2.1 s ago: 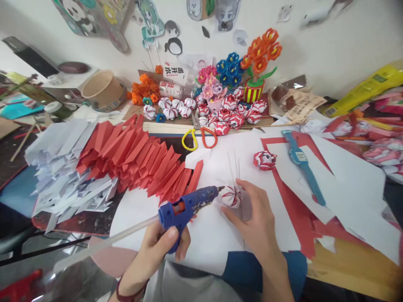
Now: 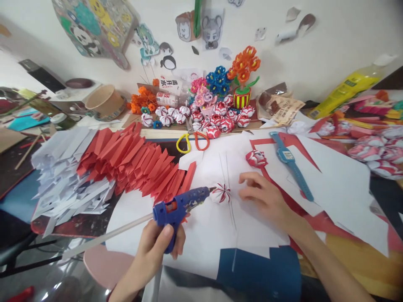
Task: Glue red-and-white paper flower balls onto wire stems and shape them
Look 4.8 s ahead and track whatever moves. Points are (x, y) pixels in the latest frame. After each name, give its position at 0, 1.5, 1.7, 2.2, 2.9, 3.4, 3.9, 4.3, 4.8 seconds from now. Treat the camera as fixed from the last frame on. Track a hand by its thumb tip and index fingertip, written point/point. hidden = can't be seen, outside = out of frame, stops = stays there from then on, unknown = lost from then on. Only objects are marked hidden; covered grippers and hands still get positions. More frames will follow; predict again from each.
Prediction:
blue hot glue gun: (178, 209) (184, 197) (187, 194) (191, 196) (188, 202) (186, 202) stops
thin wire stem: (236, 235) (300, 172) (294, 170) (283, 178) (281, 182) (282, 180) (282, 181) (281, 182) (279, 191)
left hand: (172, 224)/(184, 234) (177, 213)/(187, 221) (180, 208)/(193, 213) (186, 202)/(193, 217) (181, 209)/(189, 220) (178, 209)/(192, 217) (177, 211)/(190, 215) (178, 210)/(190, 218) (175, 211)/(187, 219)
right hand: (249, 190)/(243, 202) (277, 172)/(275, 173) (273, 171)/(270, 172) (264, 175)/(256, 176) (265, 176)/(253, 181) (261, 176)/(251, 180) (262, 178)/(255, 178) (260, 179)/(252, 179) (245, 186)/(240, 184)

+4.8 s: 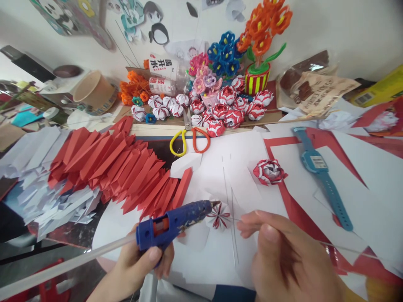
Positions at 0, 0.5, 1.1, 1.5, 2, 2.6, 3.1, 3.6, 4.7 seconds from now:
blue hot glue gun: (171, 225) (163, 231) (160, 238) (162, 235) (170, 238) (192, 238) (190, 242) (193, 263) (193, 263)
thin wire stem: (312, 241) (302, 240) (294, 265) (314, 254) (319, 265) (315, 241) (313, 273) hidden hidden
left hand: (154, 246)/(174, 250) (136, 260)/(166, 253) (128, 273)/(159, 258) (130, 274)/(162, 262) (149, 281)/(161, 264) (178, 265)/(180, 233) (177, 282)/(180, 235) outside/(232, 288) (201, 287)/(208, 274)
right hand: (254, 225)/(246, 219) (237, 228)/(235, 221) (230, 238)/(224, 229) (236, 232)/(227, 228) (231, 235)/(219, 234) (238, 233)/(229, 226) (227, 241)/(210, 246) (222, 253)/(208, 261) (218, 226)/(221, 212)

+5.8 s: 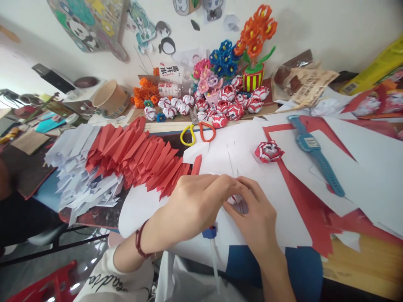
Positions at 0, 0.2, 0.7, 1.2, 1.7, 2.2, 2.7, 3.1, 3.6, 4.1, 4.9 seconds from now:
blue hot glue gun: (210, 230) (210, 230) (210, 230) (210, 230) (210, 230) (210, 230) (210, 230) (202, 216) (185, 232) (190, 227) (190, 220)
red-and-white paper flower ball: (236, 199) (236, 199) (243, 203) (245, 205) (247, 208) (246, 206) (235, 195) (233, 196) (221, 192) (225, 192) (225, 195)
thin wire stem: hidden (238, 166) (305, 174) (313, 169) (340, 192) (332, 189) (315, 169) (321, 166) (283, 143) (322, 210) (320, 218)
left hand: (226, 189)/(232, 192) (233, 188)/(233, 192) (259, 190)/(240, 200) (260, 195)/(238, 203) (245, 192)/(242, 204) (237, 190)/(239, 204) (232, 201)/(225, 181) (194, 238)/(184, 212) (166, 248)/(171, 217) (174, 257)/(191, 229) (174, 245)/(184, 239)
right hand: (227, 195)/(229, 182) (226, 196)/(229, 182) (226, 197)/(231, 188) (227, 198)/(231, 190) (227, 199)/(232, 191) (227, 199)/(231, 192) (227, 199)/(232, 180) (228, 198)/(232, 177) (216, 194)/(229, 174) (221, 199)/(228, 178) (217, 201)/(226, 181)

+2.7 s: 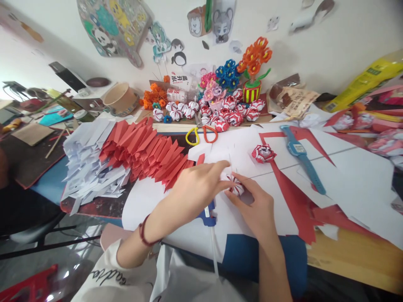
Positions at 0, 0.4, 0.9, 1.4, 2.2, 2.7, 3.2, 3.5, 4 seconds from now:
blue hot glue gun: (208, 213) (204, 207) (189, 217) (195, 211) (195, 207) (195, 206) (194, 207) (198, 214) (207, 222)
red-and-white paper flower ball: (235, 185) (234, 183) (224, 182) (227, 183) stops
thin wire stem: (299, 164) (302, 159) (275, 143) (304, 195) (303, 201) (293, 207) (287, 234) (238, 227) (171, 218)
left hand: (234, 185)/(228, 170) (197, 224)/(188, 201) (174, 227)/(180, 201) (184, 230)/(197, 211) (183, 222)/(189, 222) (184, 222)/(187, 226) (179, 224)/(186, 226) (185, 224)/(195, 216) (194, 232)/(199, 217)
right hand: (228, 190)/(232, 175) (230, 186)/(233, 171) (219, 184)/(230, 169) (222, 190)/(229, 172) (219, 191)/(228, 174) (220, 191)/(228, 175) (222, 190)/(229, 175) (224, 188)/(231, 174) (228, 187)/(232, 175)

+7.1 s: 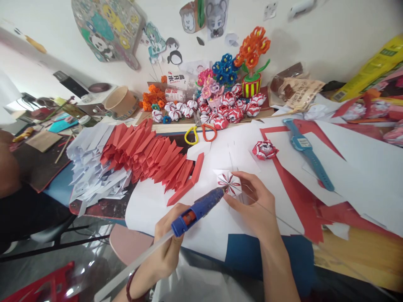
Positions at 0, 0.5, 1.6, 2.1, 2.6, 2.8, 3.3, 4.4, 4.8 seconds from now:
blue hot glue gun: (198, 215) (201, 220) (204, 223) (196, 213) (191, 205) (189, 199) (195, 201) (220, 196) (211, 200)
red-and-white paper flower ball: (229, 184) (230, 184) (230, 184) (230, 184) (230, 185) (230, 187) (278, 175) (235, 155) (212, 152)
thin wire stem: (305, 237) (310, 196) (310, 178) (310, 174) (299, 136) (275, 145) (358, 188) (244, 217) (212, 226)
right hand: (226, 192)/(232, 175) (226, 193)/(232, 175) (225, 192)/(231, 174) (226, 192)/(231, 174) (224, 192)/(227, 175) (225, 195)/(225, 175) (271, 180)/(290, 162) (230, 163)/(239, 139) (209, 161)/(216, 142)

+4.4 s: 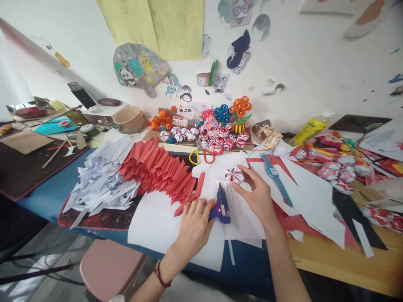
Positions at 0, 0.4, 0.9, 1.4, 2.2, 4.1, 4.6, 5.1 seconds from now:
red-and-white paper flower ball: (235, 176) (221, 173) (221, 169) (224, 162) (223, 162) (227, 151) (225, 153) (221, 156)
thin wire stem: (242, 218) (221, 225) (220, 226) (223, 216) (216, 217) hidden hidden hidden
left hand: (213, 217)/(214, 200) (217, 202)/(211, 187) (214, 193)/(222, 183) (219, 190)/(225, 182) (212, 178)/(218, 191) unknown
right hand: (232, 181)/(237, 165) (219, 179)/(223, 166) (221, 175)/(226, 163) (224, 170)/(229, 157) (224, 169)/(227, 156) (224, 153)/(228, 144) (224, 157)/(228, 147) (221, 161)/(224, 149)

